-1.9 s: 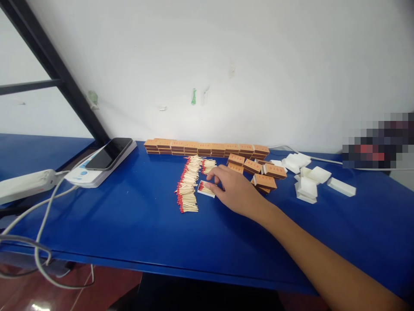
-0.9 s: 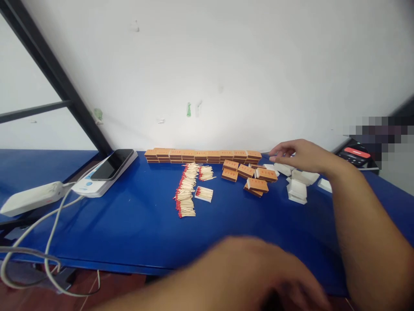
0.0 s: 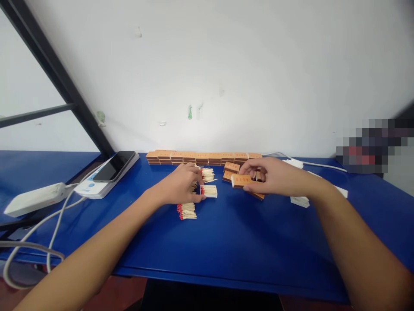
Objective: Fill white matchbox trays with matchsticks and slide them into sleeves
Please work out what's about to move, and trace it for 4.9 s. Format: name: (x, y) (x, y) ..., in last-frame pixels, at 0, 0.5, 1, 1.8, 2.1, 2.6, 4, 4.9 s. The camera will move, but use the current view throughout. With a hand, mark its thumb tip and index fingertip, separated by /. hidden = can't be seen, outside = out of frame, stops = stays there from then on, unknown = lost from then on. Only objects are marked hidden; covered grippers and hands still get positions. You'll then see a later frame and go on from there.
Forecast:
orange matchbox sleeve: (242, 181) (226, 183) (220, 182) (214, 180) (178, 152) (150, 152) stops
white matchbox tray: (299, 191) (299, 191) (299, 191) (299, 191) (299, 191) (299, 191) (299, 191) (213, 196)
left hand: (206, 198)/(203, 189) (204, 193)/(203, 181) (208, 196)/(205, 182) (214, 193)/(213, 179) (177, 159)/(174, 151) (147, 155)/(148, 151) (198, 173)/(197, 172) (206, 203)/(204, 188)
right hand: (243, 187)/(241, 178) (229, 192)/(226, 181) (224, 190)/(221, 180) (219, 184)/(215, 173) (221, 176)/(219, 166) (225, 172)/(223, 170) (286, 178)/(314, 182) (214, 202)/(216, 193)

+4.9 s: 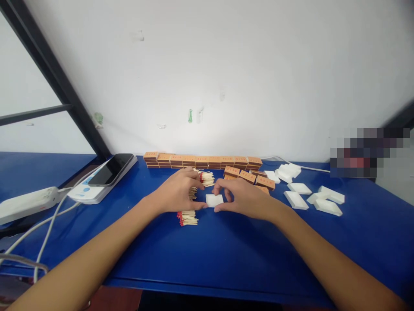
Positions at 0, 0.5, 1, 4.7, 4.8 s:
right hand: (215, 206)/(217, 197) (219, 183)/(221, 186) (216, 186)/(218, 191) (217, 185)/(219, 190) (219, 183)/(221, 188)

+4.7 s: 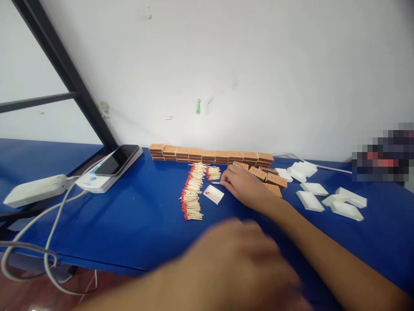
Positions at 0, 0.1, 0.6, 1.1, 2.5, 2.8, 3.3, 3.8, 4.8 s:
right hand: (223, 180)/(225, 185) (226, 178)/(227, 184) (224, 187)/(227, 194) (221, 180)/(217, 181) (220, 180)/(219, 181) (221, 181)/(223, 183) (216, 191)/(218, 193) (220, 182)/(222, 185) (222, 184)/(224, 189)

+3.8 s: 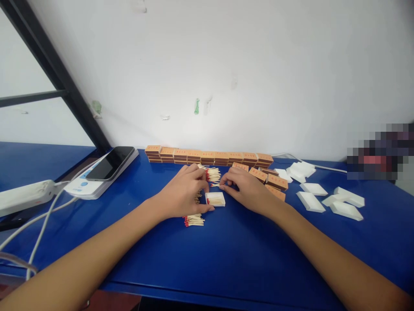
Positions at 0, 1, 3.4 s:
white matchbox tray: (215, 200) (214, 197) (204, 168)
small bunch of red-tipped matchsticks: (215, 200) (214, 198) (204, 168)
left hand: (213, 211)/(208, 195) (212, 209)/(207, 193) (202, 177)/(195, 167)

